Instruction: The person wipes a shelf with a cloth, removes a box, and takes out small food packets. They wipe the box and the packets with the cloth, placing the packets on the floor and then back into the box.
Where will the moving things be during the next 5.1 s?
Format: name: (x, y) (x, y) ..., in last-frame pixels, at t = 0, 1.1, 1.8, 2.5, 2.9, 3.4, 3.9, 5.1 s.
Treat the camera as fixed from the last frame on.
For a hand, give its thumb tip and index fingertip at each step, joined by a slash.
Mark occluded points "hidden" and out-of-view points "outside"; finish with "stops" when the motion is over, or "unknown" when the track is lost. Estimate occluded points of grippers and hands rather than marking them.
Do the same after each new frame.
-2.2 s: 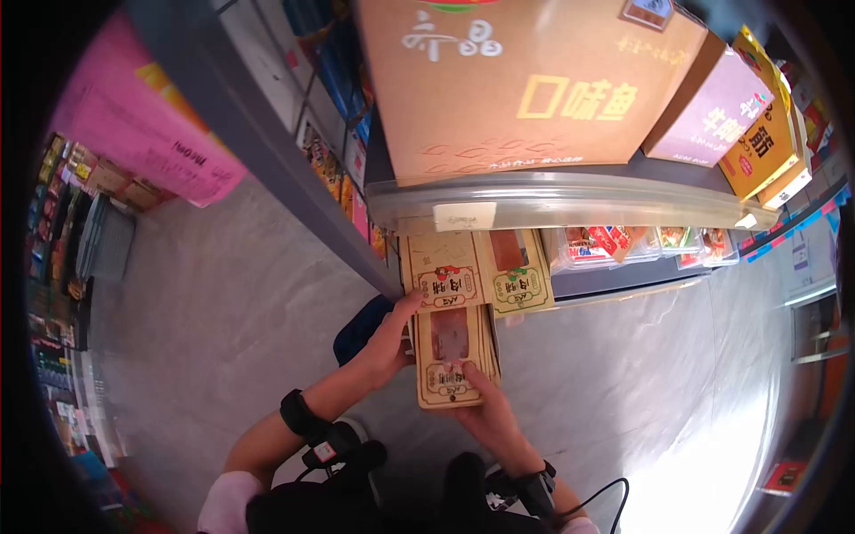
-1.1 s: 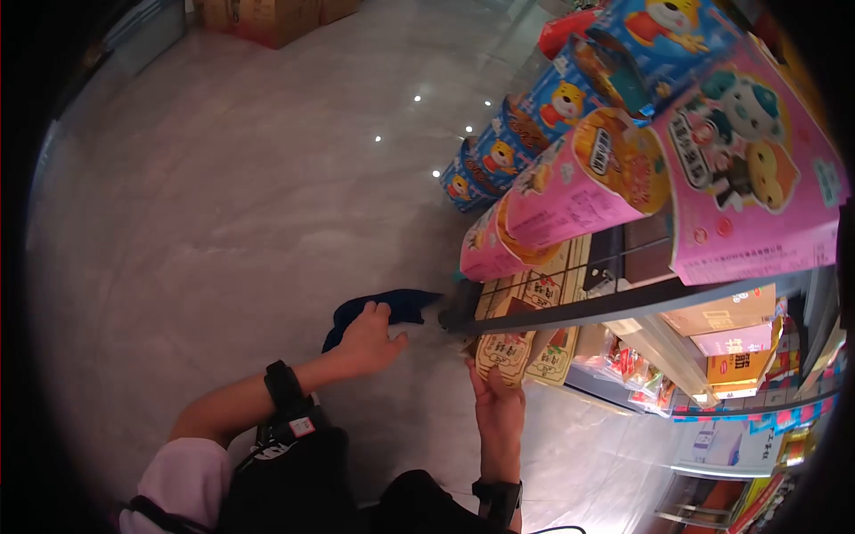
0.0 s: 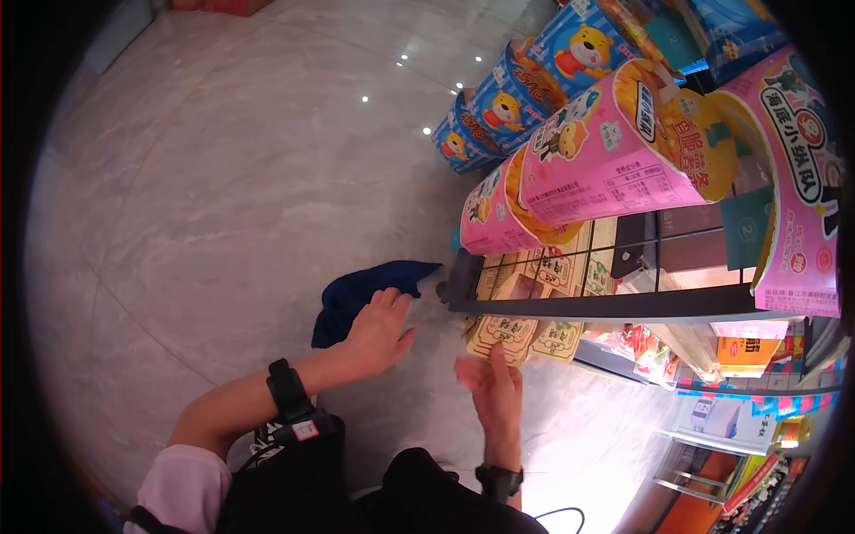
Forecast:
stack of tan jerky packets: (509, 318) (519, 294) (534, 290) stops
dark blue cloth: (361, 296) (361, 296) (386, 287) (556, 331) (519, 328) (542, 329) (649, 360) (683, 457)
left hand: (410, 334)/(409, 301) (512, 332)/(508, 324) (361, 316)/(365, 298) (513, 330)/(497, 347) (496, 329)/(494, 351) (507, 306)/(510, 319) (578, 325)/(594, 285) (557, 417)/(582, 401)
right hand: (497, 349)/(477, 349) (537, 318)/(572, 269) (441, 398)/(435, 381) (557, 337)/(577, 317) (502, 341)/(510, 320) (548, 315)/(570, 300) (629, 354)/(671, 353) (713, 449)/(706, 433)

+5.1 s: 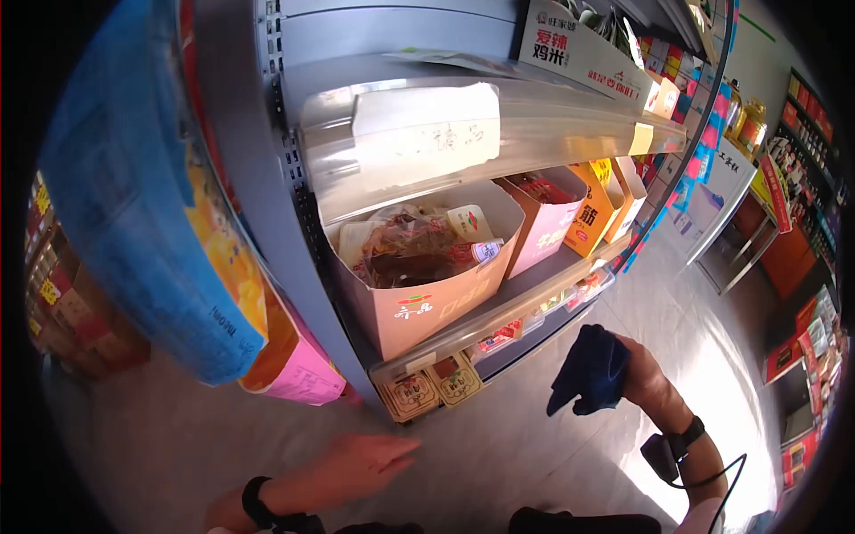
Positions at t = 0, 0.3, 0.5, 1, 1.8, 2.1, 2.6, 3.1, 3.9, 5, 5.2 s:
dark blue cloth: (589, 368) (595, 392) (594, 409) (564, 437) (584, 459) (589, 464) stops
brown cardboard display box: (425, 267) (425, 267) (433, 253) (432, 256) (592, 411) (566, 410) (545, 424) stops
bunch of fish snack packets: (407, 240) (407, 240) (410, 239) (492, 319) (589, 413) (562, 410) (541, 420) (542, 426) (620, 403) (584, 401) (584, 401)
left hand: (395, 461)/(404, 445) (481, 319)/(497, 275) (502, 293)/(508, 252) (490, 269)/(485, 254) (606, 465)/(613, 456) (560, 459)/(565, 453) (554, 476)/(558, 465) (555, 475)/(555, 463) (503, 437)/(505, 415) stops
right hand: (613, 334)/(591, 335) (605, 365)/(588, 366) (601, 387)/(581, 395) (566, 410)/(558, 415) (577, 426)/(560, 420) (588, 444)/(583, 437) (549, 439)/(564, 405) (544, 445)/(559, 404) (610, 413)/(627, 402) (536, 443)/(542, 407) (534, 445)/(538, 412)

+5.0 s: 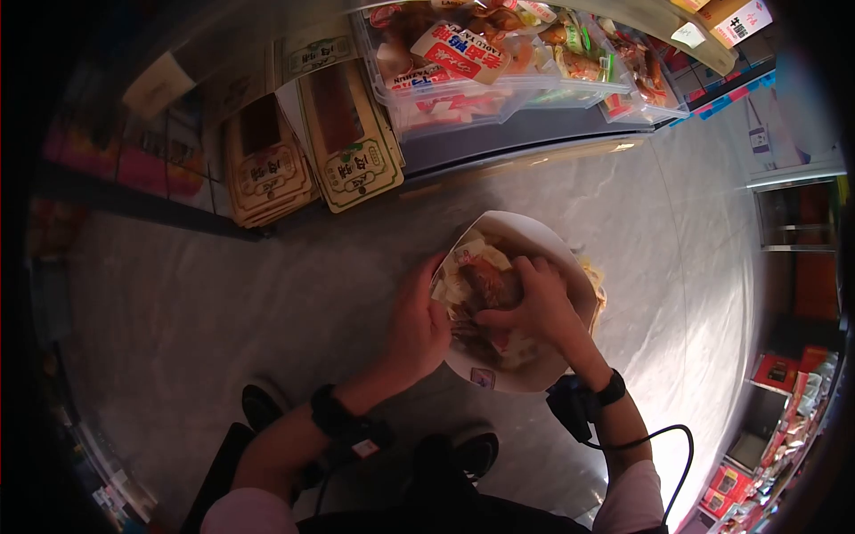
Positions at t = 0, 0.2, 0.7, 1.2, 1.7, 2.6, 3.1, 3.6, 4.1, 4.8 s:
brown cardboard display box: (513, 302) (512, 301) (513, 302) (514, 303) (517, 312) (515, 309) (512, 307) (526, 326) (522, 326) (509, 311)
bunch of fish snack packets: (492, 291) (488, 295) (655, 283) (612, 292) stops
bunch of fish snack packets: hidden hidden (493, 301) (494, 299) (488, 301) (675, 287) (619, 337) (623, 326) stops
bunch of fish snack packets: hidden hidden hidden hidden hidden (489, 296) (493, 298) (479, 303) (490, 311) (620, 274)
left hand: (430, 302)/(441, 257) (429, 301)/(437, 255) (428, 301)/(437, 258) (426, 299)/(438, 259) (438, 343)/(440, 292) (448, 292)/(428, 250) (429, 290)/(432, 248) (444, 318)/(451, 271) (444, 309)/(452, 264) (438, 287)/(444, 248)
right hand: (487, 325)/(518, 263) (479, 331)/(506, 270) (631, 297)/(650, 272) (581, 314)/(601, 277) (475, 336)/(488, 266) (664, 315)/(673, 283) (615, 336)/(626, 321) (476, 328)/(476, 268) (502, 346)/(509, 285) (623, 327)/(635, 294)

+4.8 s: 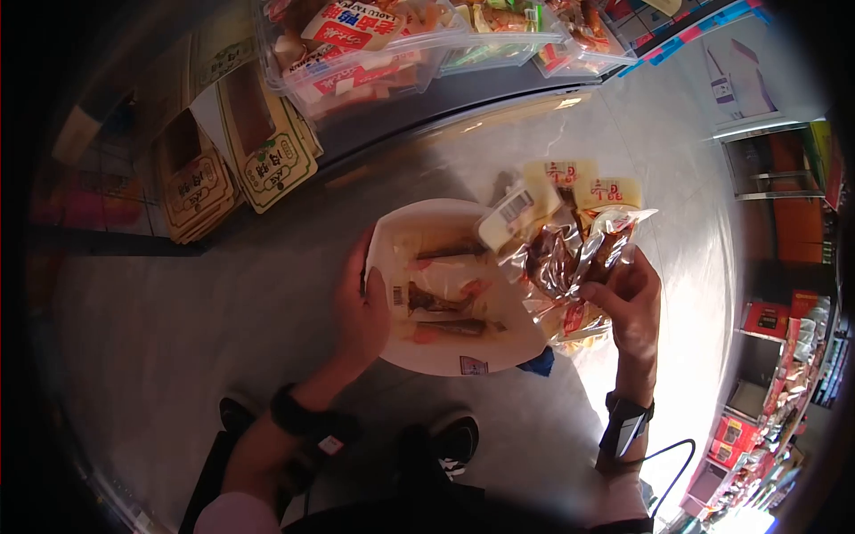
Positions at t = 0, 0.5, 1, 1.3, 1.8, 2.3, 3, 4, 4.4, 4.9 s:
brown cardboard display box: (452, 288) (465, 287) (467, 307) (469, 305) (471, 298) (466, 297) (472, 288) (470, 303) (442, 292) (441, 313)
bunch of fish snack packets: (568, 234) (612, 301) stops
bunch of fish snack packets: (444, 291) (444, 289) (445, 290) (444, 285) (448, 273) (588, 259) (636, 303) stops
left hand: (371, 273)/(372, 232) (380, 276)/(377, 234) (386, 301)/(382, 251) (389, 299)/(385, 249) (390, 294)/(388, 246) (384, 278)/(383, 239) (380, 288)/(371, 242) (364, 395)/(332, 304) (367, 362)/(341, 305) (341, 259)/(334, 226)
right hand: (580, 293)/(590, 254) (610, 301)/(633, 281) (462, 350)/(433, 284) (452, 329)/(436, 276) (445, 292)/(438, 273) (592, 309)/(606, 265) (573, 322)/(535, 313) (577, 347)/(551, 308) (530, 339)/(527, 306) (564, 301)/(520, 314)

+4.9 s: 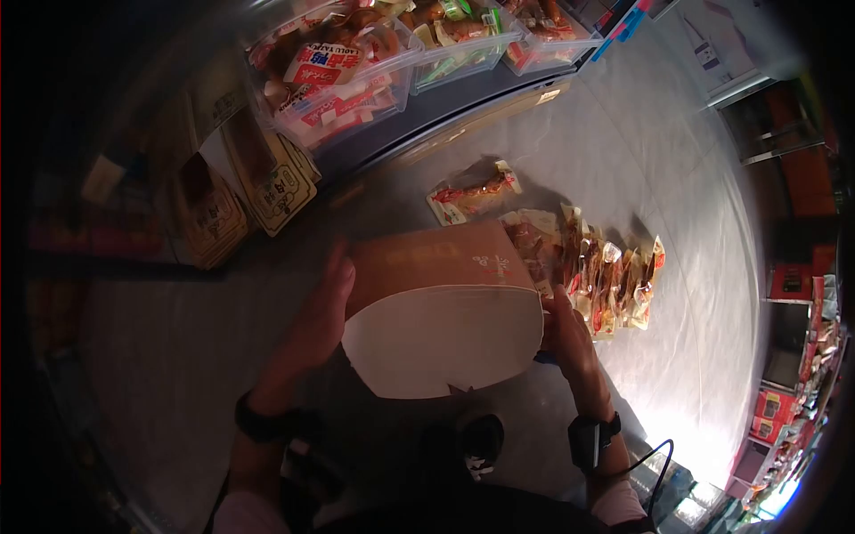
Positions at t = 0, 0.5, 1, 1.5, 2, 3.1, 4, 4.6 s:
dark blue cloth: (545, 355) (545, 337) (522, 356) (573, 362) (513, 260) (518, 255) (505, 255) (555, 283)
brown cardboard display box: (444, 310) (419, 324) (396, 322) (434, 294) (448, 337) (412, 326) (433, 307) (432, 301)
left hand: (345, 269)/(338, 242) (345, 286)/(349, 261) (497, 318)/(475, 285) (480, 368)/(479, 317) (463, 386)/(477, 328) (465, 405)/(493, 341) (466, 407)/(485, 383) (414, 397)/(460, 347)
right hand: (564, 285)/(525, 305) (519, 368)/(525, 331) (527, 359)/(536, 347) (600, 414)/(587, 391) (502, 251)/(500, 232) (508, 287)/(510, 266) (459, 314)/(470, 272) (554, 307)/(548, 284)

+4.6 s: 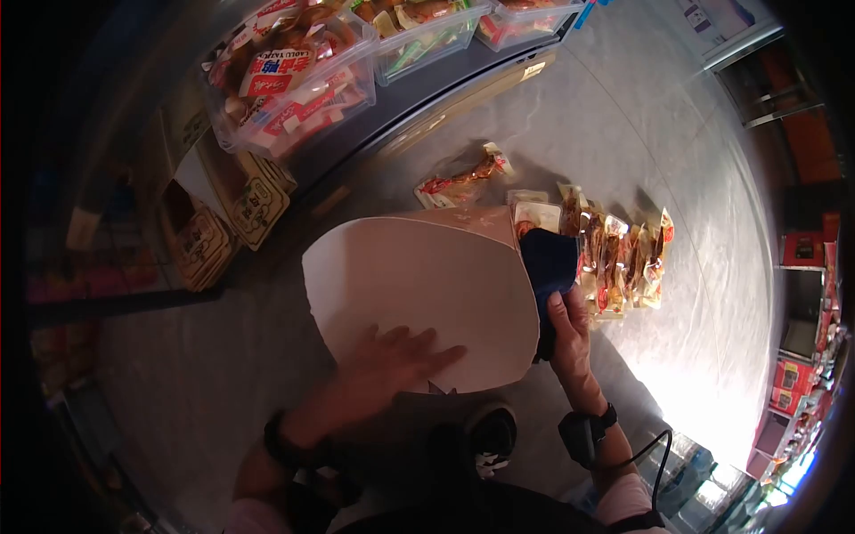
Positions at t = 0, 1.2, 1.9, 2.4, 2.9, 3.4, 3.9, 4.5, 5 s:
dark blue cloth: (548, 274) (491, 263) (572, 311) (521, 302) (542, 287) (512, 302) (525, 287) (488, 257) (461, 266)
brown cardboard display box: (422, 300) (427, 280) (426, 286) (436, 287) (438, 283) (435, 283) (454, 277) (461, 195) (452, 240)
left hand: (412, 401)/(454, 346) (333, 316)/(347, 295) (378, 398)/(398, 364) (559, 426)/(522, 311) (349, 298)/(337, 272) (364, 278)/(352, 269) (373, 286)/(376, 310) (357, 235)/(360, 165) (365, 247)/(375, 223)
right hand: (554, 296)/(547, 271) (477, 338)/(473, 280) (601, 295)/(582, 281) (528, 381)/(516, 315) (618, 270)/(550, 224) (563, 284)/(514, 251) (570, 271)/(526, 248) (496, 257)/(484, 227) (470, 265)/(482, 246)

